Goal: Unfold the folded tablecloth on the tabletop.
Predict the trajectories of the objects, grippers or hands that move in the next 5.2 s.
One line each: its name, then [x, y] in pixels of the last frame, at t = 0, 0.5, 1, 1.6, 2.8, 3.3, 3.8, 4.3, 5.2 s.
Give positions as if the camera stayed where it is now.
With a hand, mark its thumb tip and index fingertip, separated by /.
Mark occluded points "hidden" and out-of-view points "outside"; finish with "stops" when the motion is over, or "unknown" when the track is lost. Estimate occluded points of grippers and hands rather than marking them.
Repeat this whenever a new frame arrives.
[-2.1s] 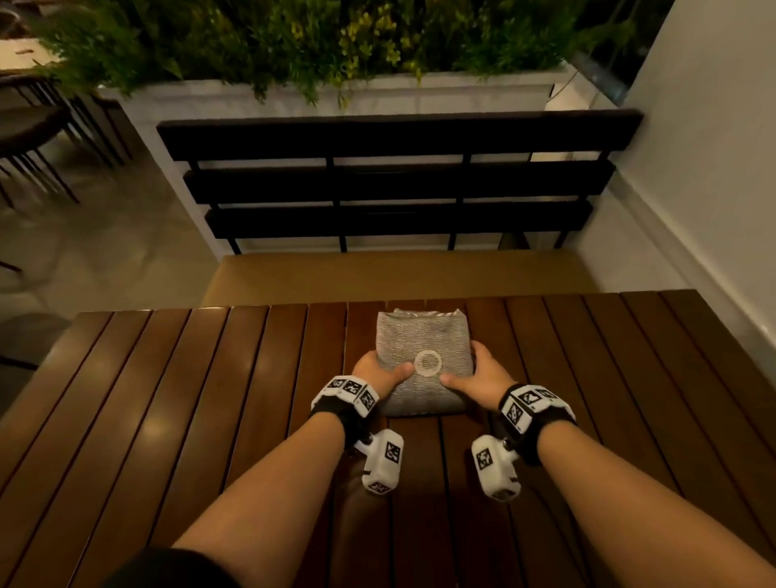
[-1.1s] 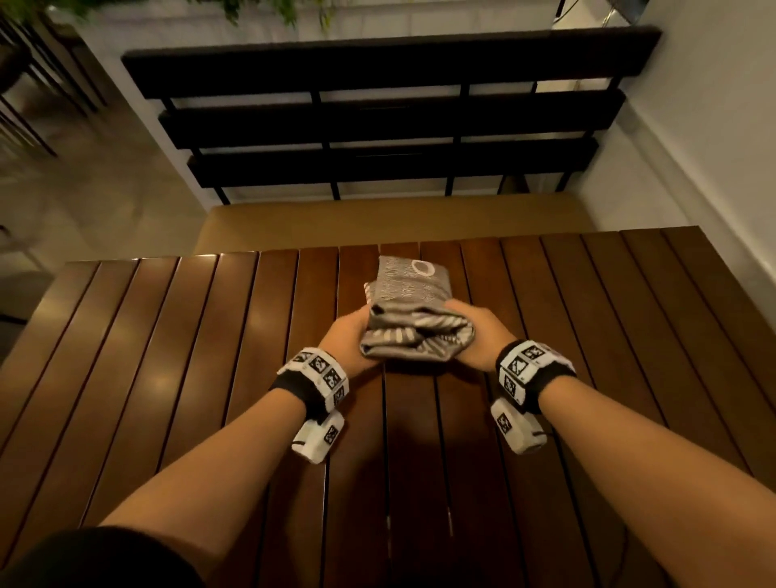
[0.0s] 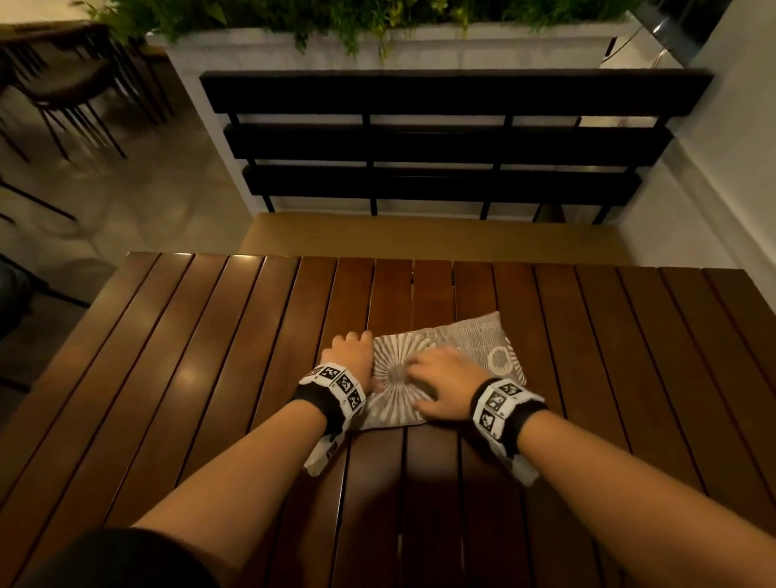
grey patterned tablecloth: [430, 367] [448, 359] [445, 349] [447, 341] [447, 374] [451, 342] [453, 352] [452, 379] [456, 390]
left hand: [381, 385]/[367, 337] [411, 355]/[404, 312] [400, 345]/[401, 314] [397, 383]/[416, 365] [423, 410]/[392, 340] [415, 363]/[407, 354] [421, 457]/[418, 431] [428, 476]/[434, 404] [422, 372]/[425, 318]
right hand: [413, 403]/[407, 378] [457, 389]/[458, 313] [464, 361]/[471, 312] [488, 389]/[469, 369] [473, 430]/[478, 350] [473, 390]/[481, 370] [486, 449]/[483, 429] [466, 488]/[454, 422] [466, 355]/[461, 324]

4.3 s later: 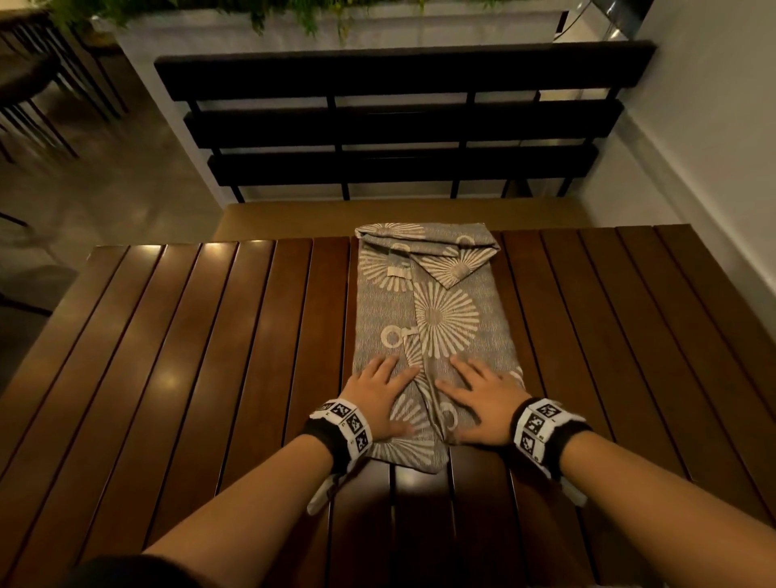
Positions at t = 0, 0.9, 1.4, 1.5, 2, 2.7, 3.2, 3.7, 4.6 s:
grey patterned tablecloth: [432, 339] [437, 352] [446, 369] [446, 369] [448, 374] [444, 351] [441, 354] [438, 361] [415, 340]
left hand: [415, 430]/[416, 366] [403, 337]/[402, 287] [420, 357]/[408, 345] [407, 292]/[395, 294] [392, 271]/[378, 286] [395, 217]/[376, 217] [421, 309]/[418, 262] [439, 389]/[416, 328] [354, 353]/[347, 322]
right hand: [450, 436]/[436, 380] [444, 318]/[436, 290] [455, 340]/[466, 348] [462, 297]/[473, 309] [479, 287]/[492, 300] [494, 224]/[480, 230] [438, 313]/[434, 274] [437, 310]/[435, 277] [463, 363]/[459, 293]

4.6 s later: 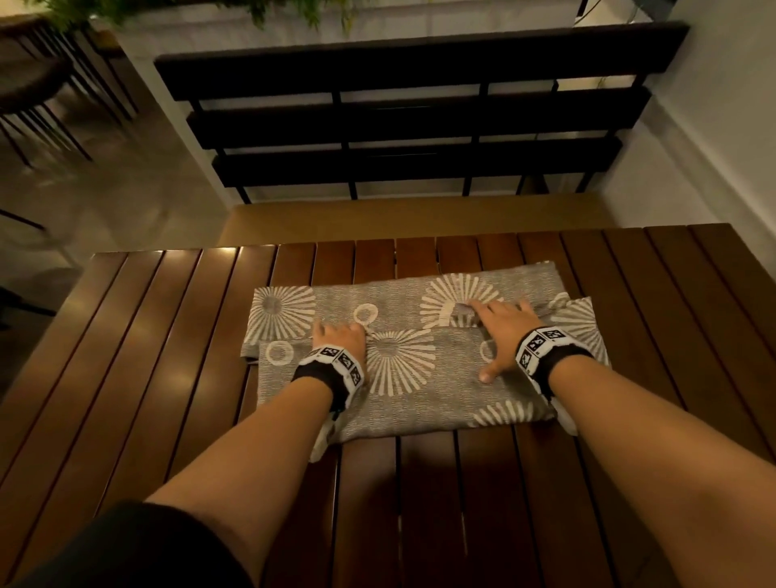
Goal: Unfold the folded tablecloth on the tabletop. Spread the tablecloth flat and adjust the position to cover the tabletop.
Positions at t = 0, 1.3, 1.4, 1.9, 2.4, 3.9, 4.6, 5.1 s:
grey patterned tablecloth: [424, 354] [441, 448] [444, 445] [436, 462] [432, 453] [439, 395] [432, 381] [422, 387]
left hand: [359, 368]/[351, 333] [404, 573]/[384, 530] [412, 529]/[393, 475] outside/[405, 504] [296, 368]/[272, 345] [299, 231]/[317, 251] [388, 375]/[375, 320] [431, 426]/[397, 356]
right hand: [477, 381]/[472, 303] [529, 526]/[513, 508] [516, 524]/[507, 473] outside/[472, 545] [505, 347]/[511, 329] [545, 246]/[526, 250] [484, 365]/[483, 307] [468, 363]/[475, 309]

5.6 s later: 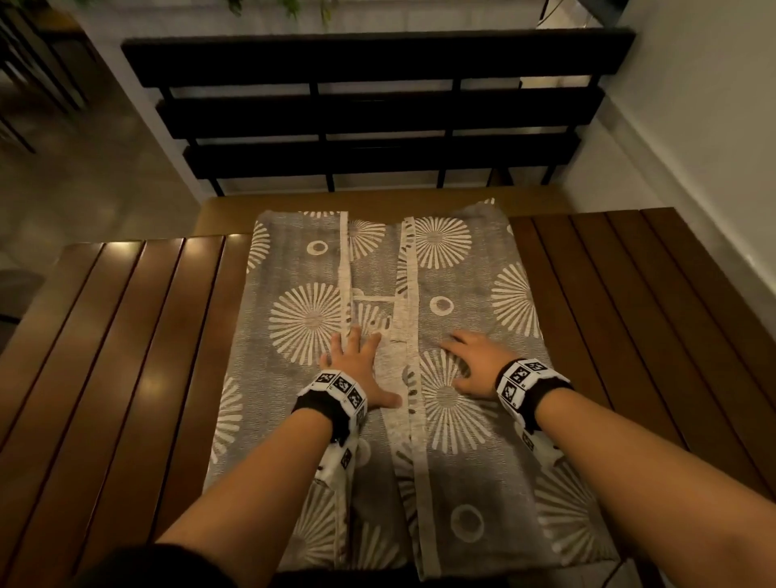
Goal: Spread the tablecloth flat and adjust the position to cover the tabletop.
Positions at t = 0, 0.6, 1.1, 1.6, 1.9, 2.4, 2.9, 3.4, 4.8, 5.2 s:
grey patterned tablecloth: [394, 370] [434, 399] [448, 400] [448, 387] [444, 386] [467, 384] [588, 363] [579, 374] [582, 358] [583, 339]
left hand: [402, 402]/[378, 334] [456, 452]/[427, 370] [450, 390]/[417, 348] [488, 343]/[455, 324] [491, 331]/[468, 324] [559, 283]/[548, 272] [732, 268]/[704, 261] [677, 382]/[683, 342] [663, 253]/[638, 229] [672, 250]/[647, 254]
right hand: [453, 381]/[440, 337] [508, 429]/[489, 373] [495, 405]/[475, 401] [494, 488]/[447, 475] [529, 517]/[506, 505] [683, 491]/[671, 486] outside outside [716, 366]/[677, 323] [716, 363]/[675, 323]

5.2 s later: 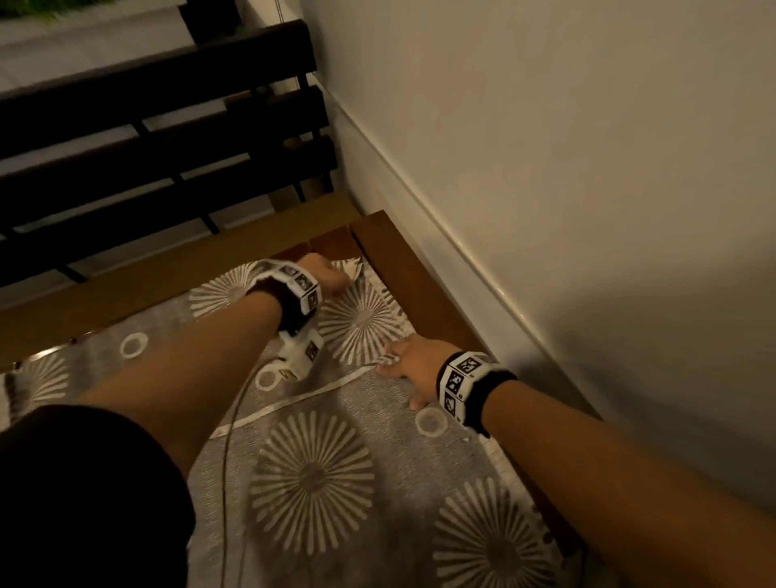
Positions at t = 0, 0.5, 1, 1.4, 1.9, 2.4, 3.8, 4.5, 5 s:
grey patterned tablecloth: [261, 436] [237, 470] [179, 519] [142, 552] [111, 563] [58, 555] outside outside outside
left hand: [356, 276]/[342, 286] [379, 333]/[369, 318] [391, 477]/[371, 395] outside/[35, 587] outside outside outside outside outside
right hand: [412, 403]/[376, 363] [413, 400]/[377, 364] [418, 393]/[387, 361] [250, 434]/[260, 427] outside/[4, 484] outside outside outside outside

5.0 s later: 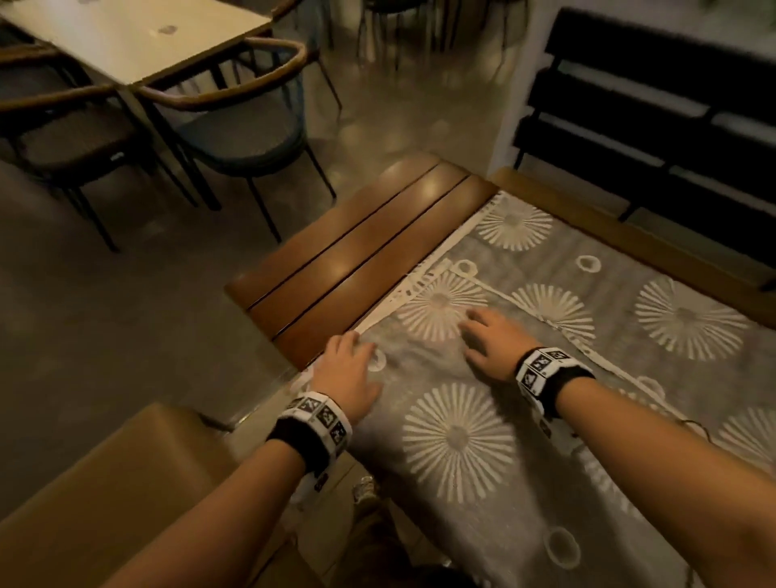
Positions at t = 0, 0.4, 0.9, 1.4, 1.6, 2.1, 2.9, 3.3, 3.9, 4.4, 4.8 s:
grey patterned tablecloth: [582, 406] [642, 466] [678, 473] [676, 461] [677, 454] [670, 474] [649, 478] [653, 475] [641, 465] [641, 457] [643, 447]
left hand: [382, 380]/[373, 345] [577, 495]/[559, 415] outside/[647, 487] [600, 526]/[624, 440] [574, 403]/[603, 348] [630, 457]/[600, 397] [563, 529]/[536, 433] [599, 489]/[604, 411] [580, 486]/[598, 409] [708, 564]/[670, 507] [637, 549]/[673, 524]
right hand: [464, 352]/[461, 323] [679, 489]/[678, 413] [703, 498]/[685, 402] [687, 464]/[697, 390] [686, 429]/[732, 389] [700, 436]/outside [671, 534]/[719, 480] [652, 556]/[707, 509] [678, 484]/[715, 451] [727, 404]/[738, 391] [705, 385]/[713, 357]

